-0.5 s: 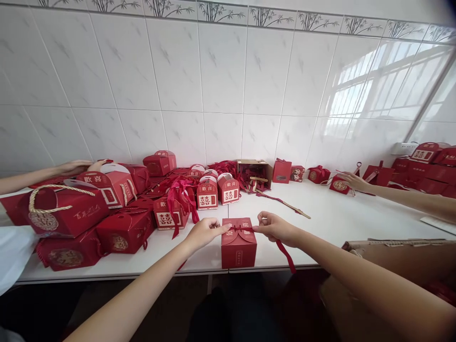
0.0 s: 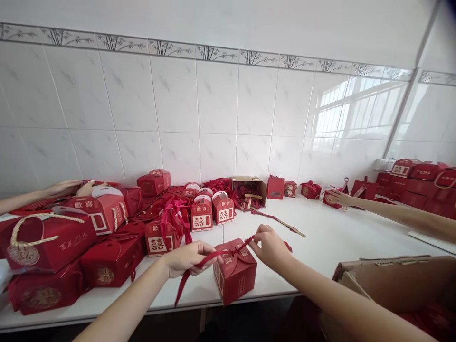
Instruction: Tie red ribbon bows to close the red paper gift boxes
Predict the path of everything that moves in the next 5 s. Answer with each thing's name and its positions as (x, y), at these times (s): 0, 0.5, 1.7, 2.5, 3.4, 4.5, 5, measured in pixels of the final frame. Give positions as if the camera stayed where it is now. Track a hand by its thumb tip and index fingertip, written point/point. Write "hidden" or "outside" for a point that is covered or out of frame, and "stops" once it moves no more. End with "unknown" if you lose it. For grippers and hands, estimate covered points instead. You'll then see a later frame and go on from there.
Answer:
small red gift box with gold print: (235, 271) (231, 279) (232, 276) (232, 274) (284, 206) (301, 196) (301, 196)
red satin ribbon: (234, 251) (233, 243) (234, 248) (232, 258) (291, 197) (308, 188) (308, 188)
left hand: (218, 263)/(221, 266) (227, 250)/(240, 243) (223, 254)/(225, 254) (218, 250)/(219, 253) (210, 271)/(212, 250) (208, 283)/(207, 261) (200, 269)/(198, 257)
right hand: (252, 244)/(254, 254) (231, 250)/(235, 261) (250, 255)/(254, 262) (255, 265)/(262, 274) (269, 219)/(292, 213) (265, 255)/(269, 244) (256, 262)/(266, 250)

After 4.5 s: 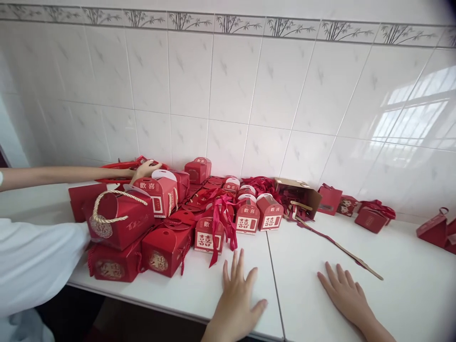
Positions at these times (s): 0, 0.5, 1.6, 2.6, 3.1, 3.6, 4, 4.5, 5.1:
red double-happiness gift box: (269, 213) (269, 213) (269, 213) (269, 213) (272, 210) (281, 229) (284, 260) (277, 289) (280, 291)
red satin ribbon: hidden hidden hidden (291, 289) (361, 319) outside (346, 312) (341, 310) (341, 313)
left hand: (264, 301)/(258, 271) (250, 279)/(245, 261) unknown
right hand: (321, 281)/(324, 267) (308, 286)/(319, 273) (317, 284)/(320, 275) (305, 285)/(299, 287) unknown

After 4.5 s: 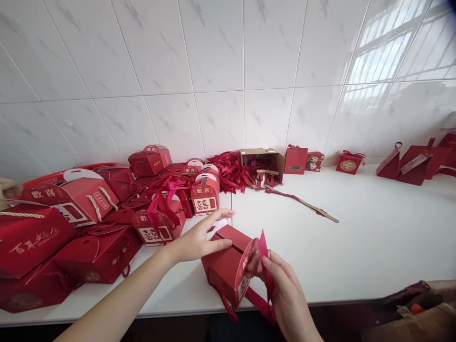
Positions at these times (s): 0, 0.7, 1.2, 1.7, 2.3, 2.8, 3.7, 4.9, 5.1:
red double-happiness gift box: (230, 266) (237, 265) (238, 263) (237, 264) (240, 267) (239, 267) (246, 282) (250, 274) (250, 272)
red satin ribbon: (266, 280) (265, 284) (263, 281) (258, 297) (280, 266) (264, 282) (270, 283) (247, 241) (245, 253)
left hand: (231, 241)/(235, 216) (234, 227)/(228, 225) (235, 229)/(228, 224) (233, 233)/(231, 224) (234, 234)/(231, 225) (233, 235)/(230, 226) (222, 241)/(223, 255) (231, 249)/(221, 265) (243, 253)/(237, 259)
right hand: (265, 254)/(262, 274) (266, 275)/(273, 314) (263, 269)/(269, 308) (250, 255)/(258, 267) (321, 306)/(312, 282) (261, 281)/(256, 272) (228, 247)/(236, 237) (267, 249)/(281, 264) (255, 253)/(273, 263)

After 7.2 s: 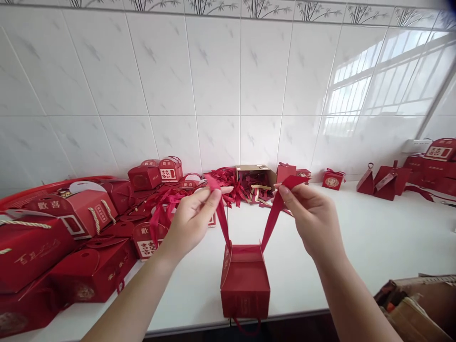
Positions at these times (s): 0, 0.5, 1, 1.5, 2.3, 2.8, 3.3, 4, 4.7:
red double-happiness gift box: (244, 280) (257, 279) (250, 276) (246, 277) (245, 276) (244, 271) (247, 272) (250, 273) (251, 276)
red satin ribbon: (246, 245) (255, 244) (249, 243) (243, 243) (232, 211) (243, 248) (242, 250) (244, 256) (248, 261)
left hand: (221, 191)/(228, 194) (233, 182)/(233, 180) (230, 178)/(231, 176) (225, 178)/(229, 175) (228, 196)/(230, 183) (175, 246)/(178, 224) (226, 251)/(220, 253) (245, 261)/(235, 274) (233, 253)/(219, 275)
right hand: (282, 188)/(277, 194) (285, 177)/(279, 179) (290, 169)/(283, 174) (267, 174)/(264, 177) (250, 209)/(235, 214) (316, 238)/(319, 251) (257, 242)/(269, 250) (252, 251)/(254, 256) (266, 246)/(284, 265)

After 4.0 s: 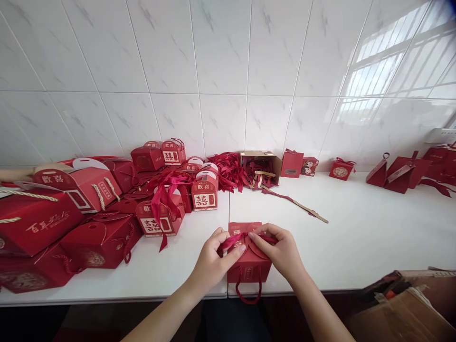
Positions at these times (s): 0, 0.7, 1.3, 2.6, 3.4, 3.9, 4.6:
red double-happiness gift box: (248, 255) (248, 257) (244, 260) (232, 258) (235, 261) (273, 213) (334, 172)
red satin ribbon: (242, 238) (246, 243) (243, 234) (234, 241) (238, 243) (280, 198) (339, 164)
left hand: (243, 243)/(233, 254) (232, 235)/(217, 254) (236, 232)/(241, 237) (223, 243)/(220, 248) (222, 235)/(218, 245) (220, 221)/(214, 198) (218, 209)/(205, 189)
right hand: (251, 235)/(253, 239) (265, 231)/(282, 249) (262, 231)/(260, 243) (258, 235)/(263, 245) (265, 257)/(274, 262) (275, 228)/(296, 196) (262, 215)/(261, 205)

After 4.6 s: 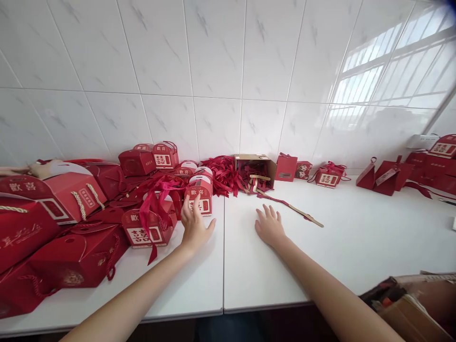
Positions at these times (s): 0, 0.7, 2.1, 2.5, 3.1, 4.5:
red double-happiness gift box: (199, 197) (200, 188) (224, 247) (221, 249) (230, 256) (233, 259)
red satin ribbon: hidden (235, 191) hidden (333, 299) (274, 294) (265, 300)
left hand: (212, 216)/(198, 195) (211, 203)/(194, 189) (207, 213)/(194, 200) (224, 217)/(214, 202) (235, 225)/(234, 215) (240, 229)/(240, 218)
right hand: (257, 221)/(257, 210) (231, 203)/(230, 203) unknown

